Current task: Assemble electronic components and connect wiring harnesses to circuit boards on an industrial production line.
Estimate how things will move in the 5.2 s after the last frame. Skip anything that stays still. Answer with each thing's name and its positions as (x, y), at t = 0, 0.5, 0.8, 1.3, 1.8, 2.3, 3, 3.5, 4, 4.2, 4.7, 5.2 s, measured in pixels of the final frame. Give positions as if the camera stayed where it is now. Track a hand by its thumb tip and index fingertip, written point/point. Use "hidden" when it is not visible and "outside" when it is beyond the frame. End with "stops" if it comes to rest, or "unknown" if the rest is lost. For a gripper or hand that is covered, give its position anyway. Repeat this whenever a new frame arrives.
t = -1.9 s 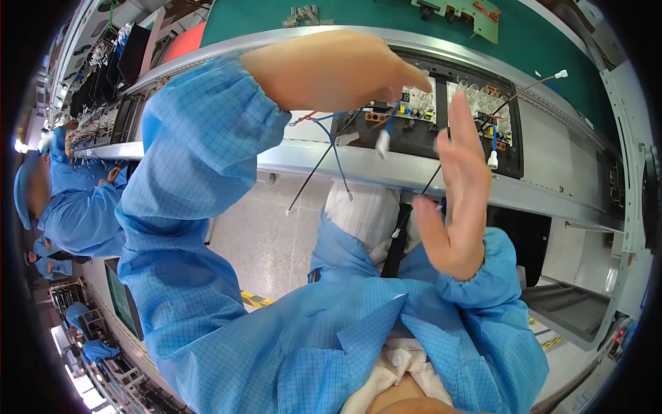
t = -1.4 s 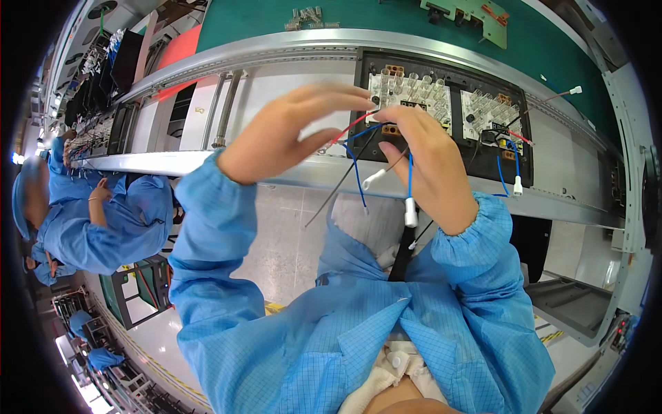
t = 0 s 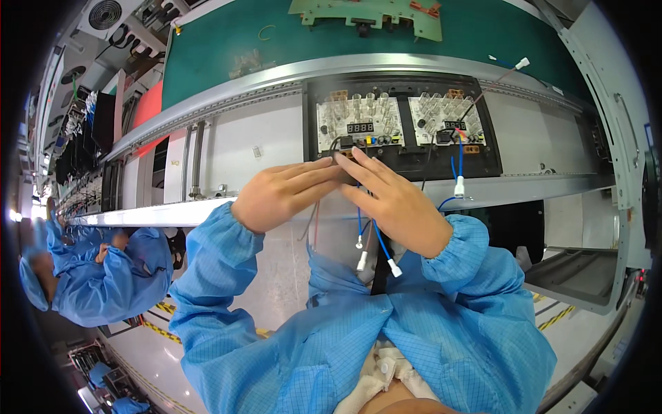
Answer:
bundle of red, black, blue and brown wires: (346, 207) (395, 190) stops
bundle of red, black, blue and brown wires: (455, 153) (455, 153) (448, 147) (463, 162) (467, 157) (477, 150) (481, 157) (480, 179) (478, 191) (475, 199) (491, 159) (496, 167)
left hand: (313, 193)/(332, 180) (355, 115)/(386, 105) (420, 143)/(453, 123) (424, 149)/(429, 142) (415, 154)/(425, 149) (422, 151)/(430, 144) (422, 148)/(430, 144) (432, 160)/(432, 154) (434, 175)/(435, 168) (438, 180)/(438, 170) (444, 142)/(472, 147) (297, 2)/(286, 8)
right hand: (364, 205)/(343, 184) (484, 165)/(486, 138) (443, 161)/(451, 141) (458, 160)/(463, 148) (463, 142)/(462, 134) (474, 135)/(470, 133) (465, 134)/(465, 126) (477, 166)/(470, 158) (480, 174)/(468, 166) (482, 180)/(468, 169) (506, 133)/(488, 130) (434, 21)/(435, 18)

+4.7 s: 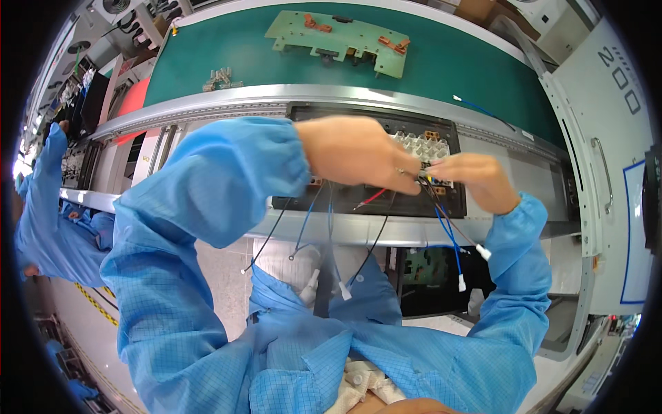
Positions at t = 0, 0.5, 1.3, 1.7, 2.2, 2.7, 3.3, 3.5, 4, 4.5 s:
green fixture cover plate with orange clamps: (337, 39) (343, 39) (385, 107) (393, 113) (397, 115) (400, 114) (393, 119) (393, 118) (396, 128) (393, 138)
left hand: (382, 181)/(412, 188) (280, 23)/(271, 27) (298, 93)/(283, 115) (304, 92)/(288, 114) (305, 96)/(287, 121) (310, 96)/(293, 117) (302, 99)/(285, 122) (300, 99)/(282, 119) (308, 108)/(298, 127) (315, 121)/(302, 140)
right hand: (455, 177)/(436, 172) (407, 56)/(411, 54) (496, 119)/(481, 106) (496, 120)/(483, 110) (499, 121)/(487, 113) (494, 118)/(482, 112) (485, 122)/(474, 116) (485, 122)/(476, 119) (486, 137)/(473, 123) (484, 151)/(478, 133)

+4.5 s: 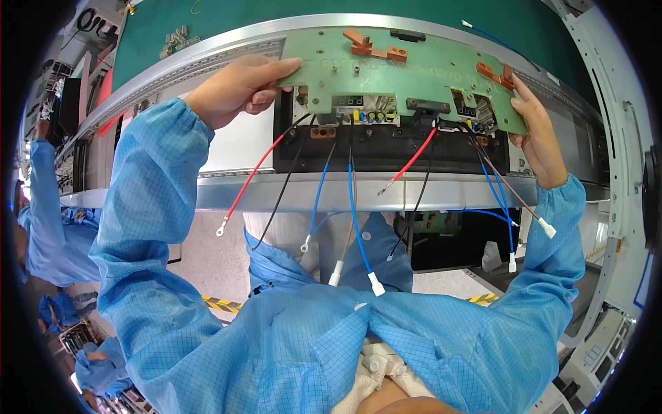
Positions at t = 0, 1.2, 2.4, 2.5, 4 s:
green fixture cover plate with orange clamps: (401, 75) (418, 84) (398, 88) (398, 90) (403, 101)
left hand: (296, 63)/(283, 88) (334, 82)/(308, 114) (324, 41)/(326, 27) (321, 43)/(324, 29) (356, 42)/(364, 20)
right hand: (516, 97)/(507, 75) (500, 70)/(487, 49) (488, 62)/(473, 44) (487, 61)/(473, 43) (473, 51)/(454, 50)

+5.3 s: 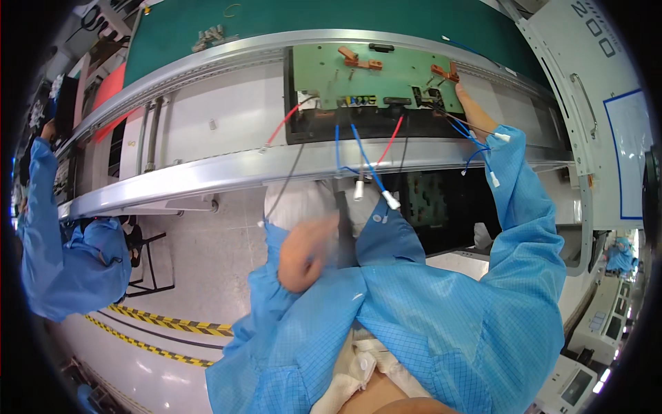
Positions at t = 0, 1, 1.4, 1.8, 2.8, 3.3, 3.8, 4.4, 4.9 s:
green fixture cover plate with orange clamps: (374, 77) (392, 67) stops
bundle of red, black, blue and brown wires: (445, 129) (445, 129) (433, 145) (422, 136) (445, 76) (455, 67) (448, 64) (456, 63) (460, 63)
black carrier tray with two circuit boards: (374, 114) (396, 113) stops
left hand: (315, 247)/(326, 227) (406, 206)/(419, 175) (389, 165)/(411, 131) (385, 137)/(404, 107) (409, 88)/(416, 63) (428, 103)/(428, 60) (411, 94)/(422, 55) (431, 94)/(434, 68) (438, 96)/(446, 70)
right hand: (461, 86)/(442, 90) (469, 122)/(466, 90) (426, 142)/(427, 125) (413, 130)/(423, 118) (412, 86)/(419, 80) (427, 91)/(429, 87) (453, 82)/(440, 69) (445, 69)/(432, 66) (454, 51)/(448, 57)

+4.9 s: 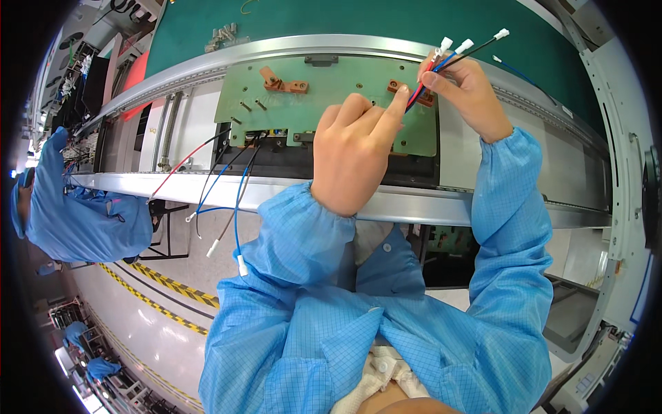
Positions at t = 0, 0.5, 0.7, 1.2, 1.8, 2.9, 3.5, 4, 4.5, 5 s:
bundle of red, black, blue and brown wires: (222, 174) (222, 174) (222, 174) (222, 174) (222, 174) (222, 174) (222, 174) (280, 178) (333, 116) (342, 99)
bundle of red, black, blue and brown wires: (422, 88) (414, 84) (420, 89) (419, 80) (424, 88) (436, 107) (430, 137) stops
left hand: (391, 125)/(400, 96) (391, 132)/(393, 127) (389, 139)/(389, 144) (397, 135)/(397, 131) (403, 138)/(401, 141) (411, 154)/(420, 126) (373, 281)/(386, 274) (242, 171)/(219, 119) (276, 124)/(280, 112) (317, 118)/(312, 100)
right hand: (422, 73)/(420, 80) (405, 77)/(405, 80) (421, 61)/(428, 61) (421, 87)/(443, 90) (438, 89)/(421, 71) (438, 108)/(420, 95) (501, 96)/(493, 74) (316, 179)/(284, 157) (317, 119)/(321, 110) (320, 105)/(323, 95)

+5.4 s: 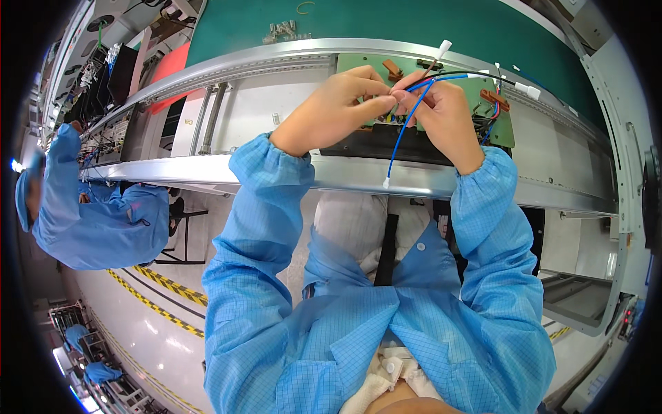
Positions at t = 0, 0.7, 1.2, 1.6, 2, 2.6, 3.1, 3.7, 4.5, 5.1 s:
bundle of red, black, blue and brown wires: (416, 87) (414, 89) (425, 81) (421, 78) (421, 78) (426, 82) (433, 83) (438, 95) (444, 96) (450, 104)
left hand: (399, 113)/(390, 103) (409, 103)/(399, 94) (411, 105)/(409, 94) (407, 122)/(407, 117) (406, 121)/(404, 119) (413, 122)/(407, 122) (418, 122)/(412, 118) (399, 103)/(399, 98) (411, 117)/(410, 114) (421, 143)/(415, 135)
right hand: (397, 94)/(396, 94) (422, 106)/(410, 80) (415, 72)/(423, 81) (412, 71)/(412, 73) (409, 62)/(410, 47) (421, 78)/(407, 70) (434, 88)/(434, 80) (444, 49)/(445, 50) (444, 42)/(440, 47) (475, 40)/(464, 39)

